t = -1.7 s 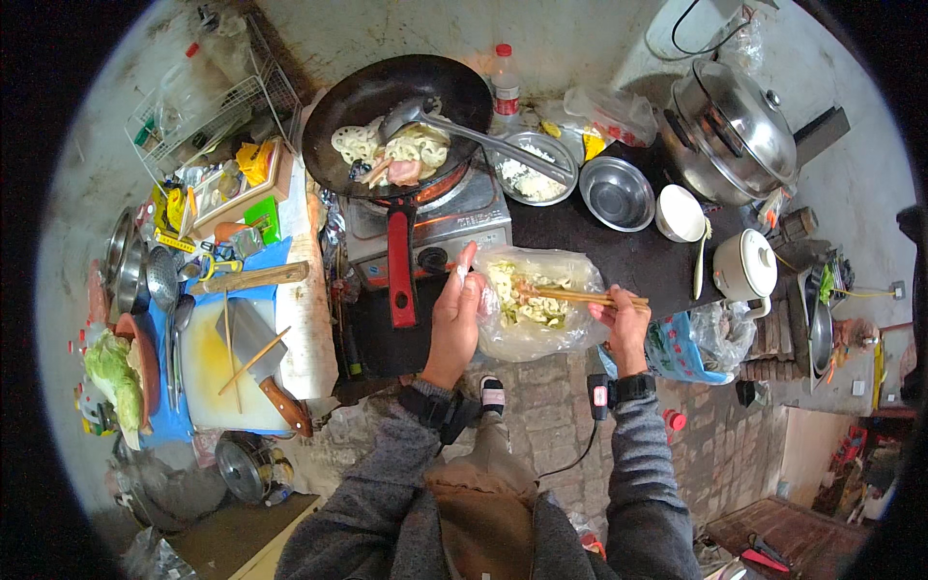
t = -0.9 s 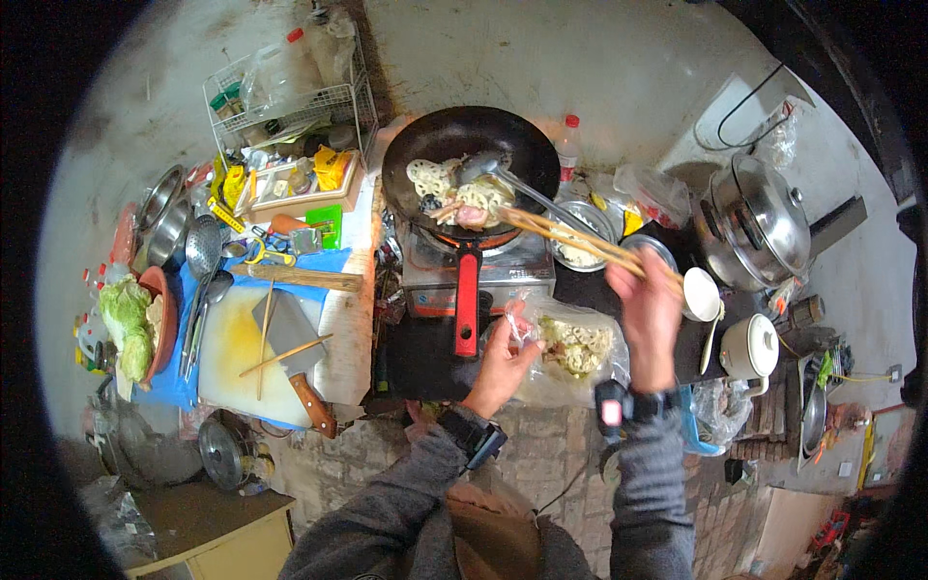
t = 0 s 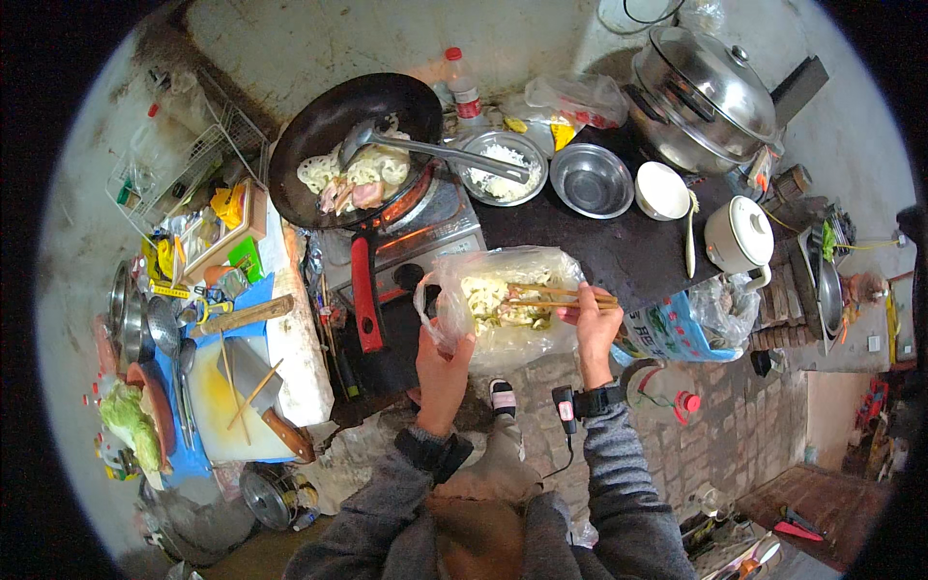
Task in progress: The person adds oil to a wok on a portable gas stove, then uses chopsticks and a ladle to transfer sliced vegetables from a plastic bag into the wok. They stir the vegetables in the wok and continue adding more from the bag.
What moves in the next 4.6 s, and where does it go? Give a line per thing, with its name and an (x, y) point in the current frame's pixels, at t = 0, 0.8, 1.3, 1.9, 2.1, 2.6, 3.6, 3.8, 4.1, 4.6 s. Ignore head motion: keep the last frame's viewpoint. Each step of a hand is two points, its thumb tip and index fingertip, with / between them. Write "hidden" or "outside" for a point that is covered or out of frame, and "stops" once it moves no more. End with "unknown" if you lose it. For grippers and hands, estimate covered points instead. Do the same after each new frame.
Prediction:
pair of wooden chopsticks: (560, 297) (547, 313) (577, 313) (413, 147) (511, 200) (545, 321) (548, 297) (548, 298) (588, 307) (556, 292)
clear plastic bag of sliced vegetables: (505, 304) (503, 309) (503, 310) (487, 313) (508, 310) stops
left hand: (467, 335)/(450, 318) (455, 338)/(441, 323) (445, 342)/(434, 326) (459, 336)/(447, 324) (457, 342)/(447, 332) (451, 350)/(441, 337) (448, 315)/(440, 288) stops
right hand: (585, 283)/(578, 289) (581, 303)/(576, 304) (627, 304)/(617, 302) (426, 117)/(426, 125) (567, 180)/(554, 186) (571, 309)/(566, 311) (569, 287)/(564, 288) (552, 284)/(552, 282) (608, 302)/(602, 303) (577, 280)/(572, 281)

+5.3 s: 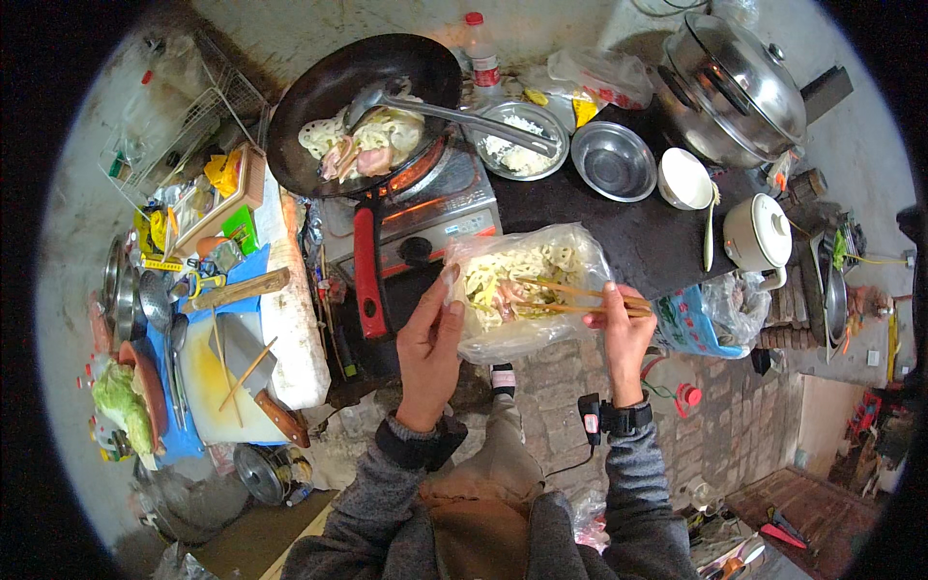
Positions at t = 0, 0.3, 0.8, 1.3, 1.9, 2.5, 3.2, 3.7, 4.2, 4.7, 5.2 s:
pair of wooden chopsticks: (583, 300) (569, 300) (614, 303) (436, 104) (574, 313) (599, 316) (478, 123) (589, 323) (522, 320) (517, 318) (555, 307)
clear plastic bag of sliced vegetables: (526, 291) (523, 291) (523, 292) (501, 296) (527, 294) (523, 295) (519, 291) (555, 275) (526, 285) stops
left hand: (457, 305)/(446, 270) (455, 308)/(446, 272) (464, 297)/(444, 254) (473, 290)/(442, 246) (457, 329)/(435, 279) (457, 328)/(416, 283) (446, 309)/(438, 283) (485, 288)/(494, 258) (440, 295)/(436, 263) (438, 294)/(434, 260) (433, 300)/(421, 263)
right hand: (612, 286)/(605, 291) (596, 289)/(588, 291) (655, 293)/(645, 296) (482, 67)/(476, 75) (598, 303)/(593, 304) (633, 308)/(626, 307) (531, 100)/(522, 104) (610, 329)/(605, 327) (523, 326)/(524, 319) (523, 330)/(524, 327) (580, 306)/(573, 305)

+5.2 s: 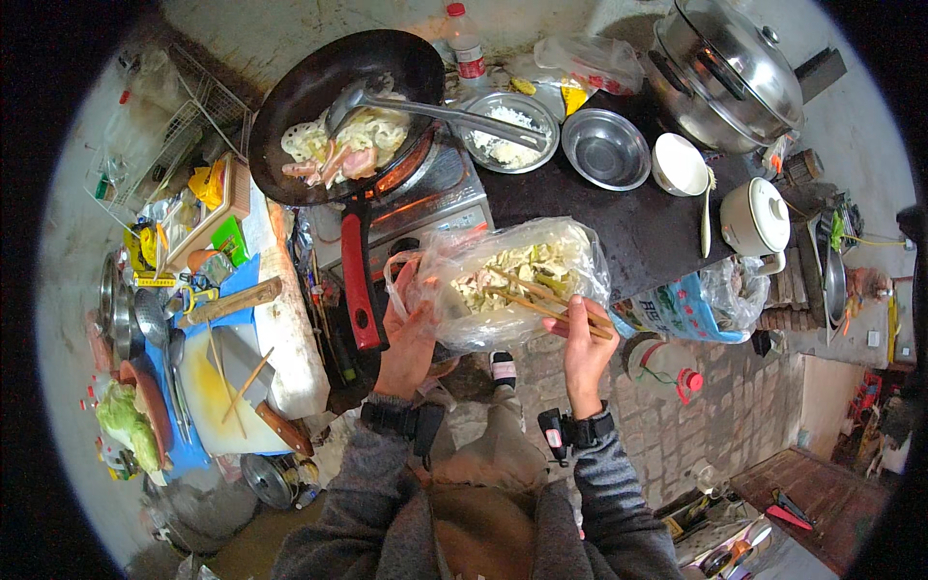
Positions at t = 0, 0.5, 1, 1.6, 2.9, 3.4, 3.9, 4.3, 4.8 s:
pair of wooden chopsticks: (551, 303) (512, 296) (525, 297) (607, 292) (529, 296) (539, 307) (480, 170) (554, 316) (526, 293)
right hand: (577, 301)/(570, 300) (518, 297)/(524, 291) (542, 284)/(535, 285) (663, 287)/(651, 284) (546, 285)/(537, 287) (572, 299)/(562, 299) (566, 162)/(544, 160) (599, 303)/(588, 305) (551, 282)/(544, 282)

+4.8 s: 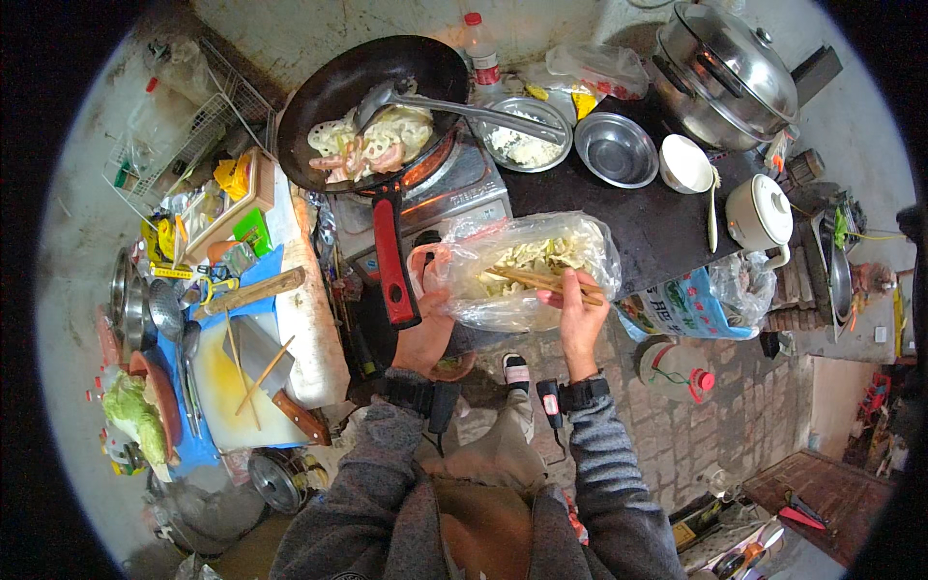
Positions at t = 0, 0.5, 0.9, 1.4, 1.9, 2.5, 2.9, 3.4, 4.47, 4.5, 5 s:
pair of wooden chopsticks: (545, 283) (617, 282) (556, 210) (526, 308) (575, 303) (633, 326) (637, 327) (611, 296) (511, 105) (487, 100) (419, 125)
clear plastic bag of sliced vegetables: (528, 271) (522, 270) (519, 283) (527, 277) (523, 279) (543, 284) (541, 290) (536, 287) stops
clump of lotus root and vegetable slices: hidden hidden hidden hidden hidden (538, 275) (538, 275) (537, 279) (359, 136) (350, 135) (342, 154)
left hand: (443, 293)/(427, 247) (444, 285)/(442, 253) (441, 307)/(436, 276) (431, 321)/(418, 275) (441, 322)/(431, 278) (490, 345)/(480, 283) (480, 349)/(449, 300) (494, 329)/(467, 311) (457, 335)/(442, 315) (455, 335)/(438, 317) (449, 339)/(438, 321)
right hand: (570, 272)/(562, 273) (676, 282)/(662, 284) (615, 214)/(600, 210) (524, 316)/(528, 310) (594, 311)/(591, 314) (666, 330)/(658, 329) (670, 332)/(660, 333) (644, 288)/(633, 292) (573, 87)/(561, 94) (532, 69)/(522, 77) (444, 90)/(447, 99)

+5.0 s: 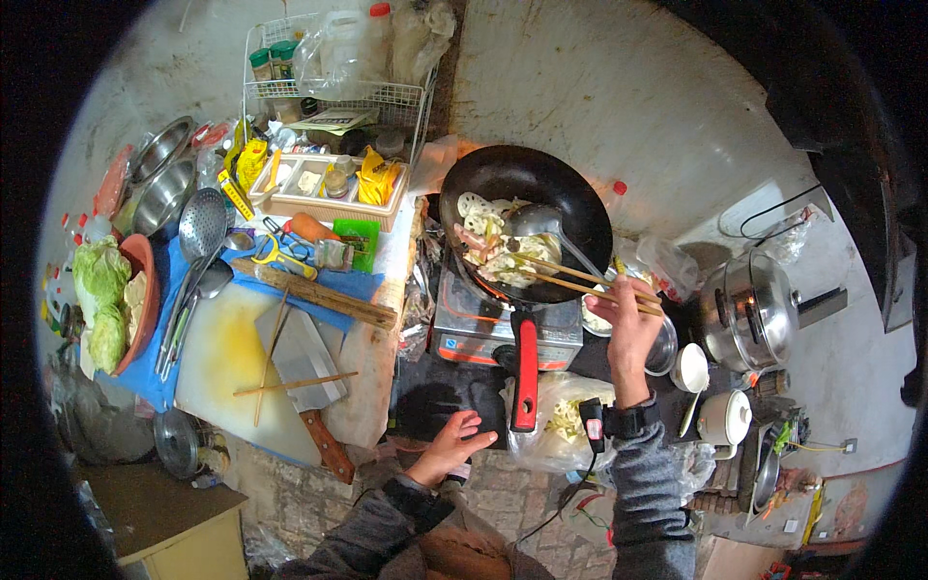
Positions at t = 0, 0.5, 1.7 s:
pair of wooden chopsticks: (587, 284) (575, 277) (485, 477)
left hand: (493, 436)/(475, 413) (501, 446)/(486, 423) (347, 429)/(356, 413)
right hand: (623, 278)/(615, 280) (609, 271)/(604, 269) (498, 475)/(493, 474)

